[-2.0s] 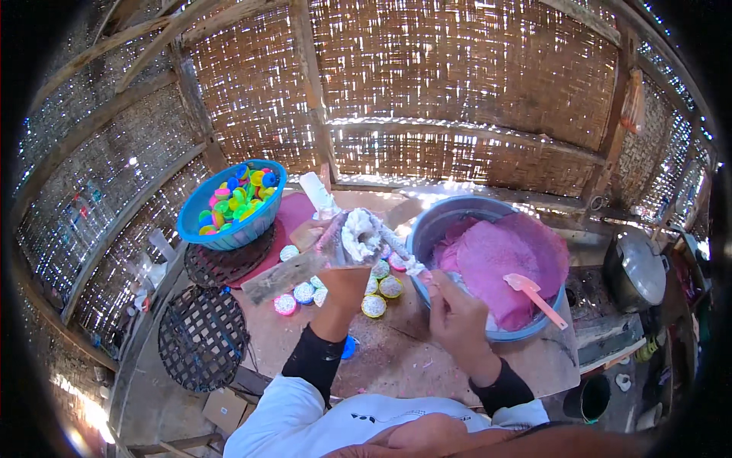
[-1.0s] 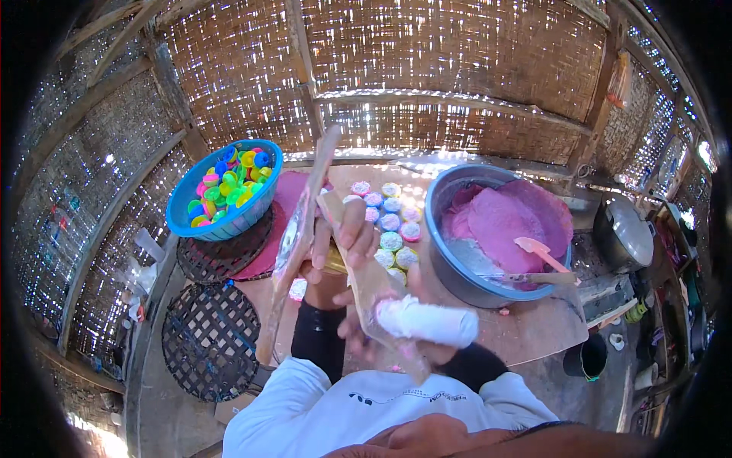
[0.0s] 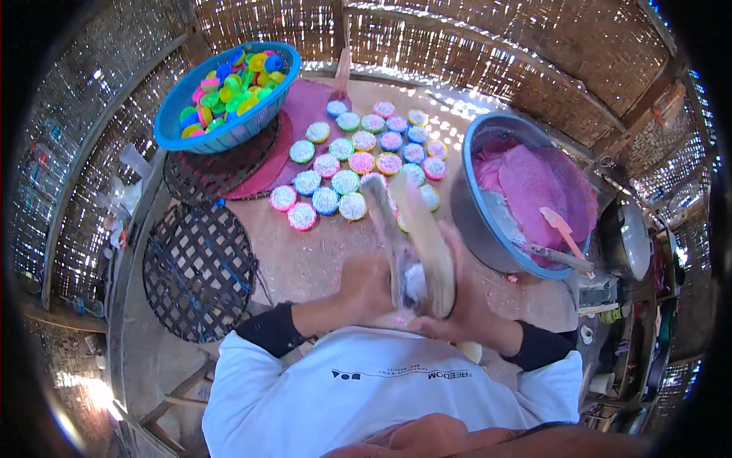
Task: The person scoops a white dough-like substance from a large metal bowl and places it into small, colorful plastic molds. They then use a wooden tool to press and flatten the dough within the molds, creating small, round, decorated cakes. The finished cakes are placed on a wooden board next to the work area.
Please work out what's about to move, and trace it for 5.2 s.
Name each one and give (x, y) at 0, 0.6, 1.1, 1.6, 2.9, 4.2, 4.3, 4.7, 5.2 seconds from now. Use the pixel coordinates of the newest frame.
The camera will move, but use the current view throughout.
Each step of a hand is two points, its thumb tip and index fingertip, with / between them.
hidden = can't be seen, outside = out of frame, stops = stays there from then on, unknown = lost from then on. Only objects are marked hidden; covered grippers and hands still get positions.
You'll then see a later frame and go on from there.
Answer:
wooden press with brass barrel: (399, 266) (387, 244) (375, 256) (375, 251) (378, 242) (292, 251) (254, 260) (243, 282) (247, 276)
wooden plunger with white piston: (437, 275) (419, 235) (400, 247) (404, 248) (414, 243) (300, 220) (248, 230) (226, 254) (226, 250)
left hand: (412, 300)/(404, 256) (294, 156)/(327, 152) (308, 178)/(314, 199) (315, 180)/(319, 201) (376, 240)/(388, 237) (313, 244)/(297, 211) (277, 248)/(263, 222) (255, 254)/(236, 236) (259, 257)/(250, 245)
right hand: (418, 321)/(446, 233) (460, 244)/(440, 270) (426, 261)/(433, 278) (429, 260)/(456, 285) (433, 258)/(447, 279) (404, 246)/(391, 247) (403, 252)/(396, 244) (396, 269)/(386, 253) (401, 263)/(397, 256)

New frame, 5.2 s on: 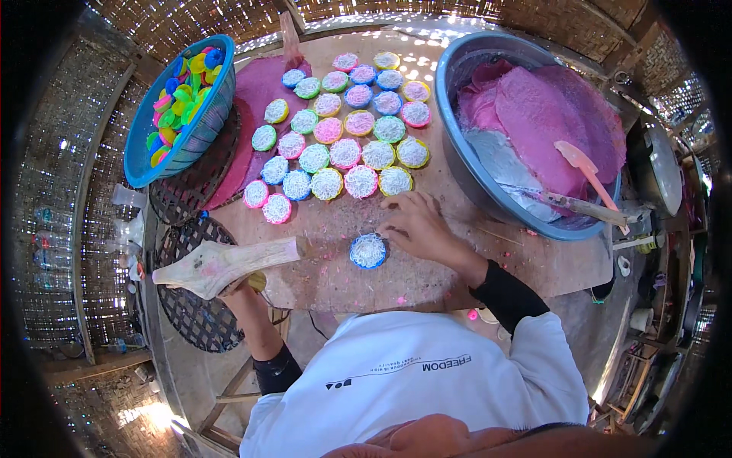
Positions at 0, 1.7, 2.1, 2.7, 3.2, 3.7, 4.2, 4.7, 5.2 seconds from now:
wooden press with brass barrel: (234, 286) (229, 285) (228, 283) (223, 281) (238, 272) (262, 250) (313, 208) (390, 240) (217, 317)
wooden plunger with white piston: (208, 268) (212, 265) (212, 264) (222, 261) (243, 255) (218, 234) (363, 226) (644, 233) (342, 61)
wooden-handled dough knife: (572, 204) (572, 204) (572, 204) (572, 204) (572, 204) (572, 204) (581, 207) (587, 209) (592, 211)
small blue plastic mold: (368, 251) (370, 252) (369, 253) (329, 100) (323, 67) stops
left hand: (242, 264)/(230, 255) (241, 264)/(235, 258) (242, 265)/(232, 257) (243, 259)/(229, 252) (260, 249)/(240, 243) (260, 219)/(240, 200) (323, 207)/(320, 192) (396, 265)/(404, 219) (226, 180)/(174, 184)
right hand: (394, 235)/(387, 228) (386, 251)/(381, 248) (386, 268)/(359, 229) (346, 122)/(310, 81) (323, 73)/(322, 46) (254, 213)/(237, 183) (324, 118)/(341, 79) (711, 200)/(706, 207) (551, 200)/(550, 178)

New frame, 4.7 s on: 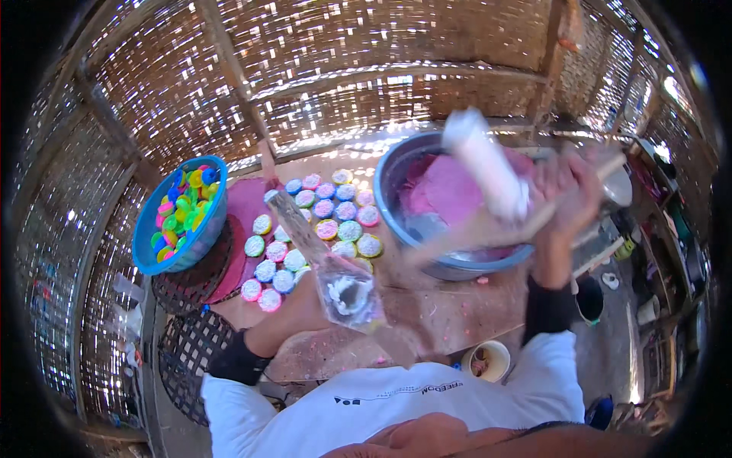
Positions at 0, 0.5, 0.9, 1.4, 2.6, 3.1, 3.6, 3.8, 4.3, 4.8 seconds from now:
wooden press with brass barrel: (348, 294) (252, 299) (231, 305) (230, 324) (316, 224) (290, 235) (246, 240) (269, 243) (225, 230) (209, 306)
wooden plunger with white piston: (515, 220) (300, 190) (256, 230) (248, 256) (305, 192) (318, 229) (219, 232) (235, 225) (269, 278) (314, 334)
wooden-handled dough knife: (514, 238) (522, 239) (483, 207) (454, 216) (424, 230) (413, 232) (361, 248) (353, 252) (426, 246) (494, 245)
lump of white dough: hidden hidden (437, 231) (429, 241) (348, 213) (317, 237) (247, 229) (275, 231) (225, 228) hidden
left hand: (355, 310)/(355, 280) (260, 238)/(235, 239) (224, 255)/(209, 261) (227, 277)/(205, 285) (355, 219)/(327, 193) (312, 230)/(292, 213) (260, 225)/(242, 218) (283, 223)/(270, 222) (237, 225)/(212, 216) (227, 342)/(228, 322)
right hand: (564, 158)/(562, 166) (481, 246)/(476, 230) (464, 227)/(456, 223) (445, 239)/(449, 237) (441, 227)/(434, 238) (355, 254)/(347, 235) (391, 254)/(386, 240) (368, 261)/(364, 249) (448, 263)/(443, 260) (348, 288)/(303, 317)

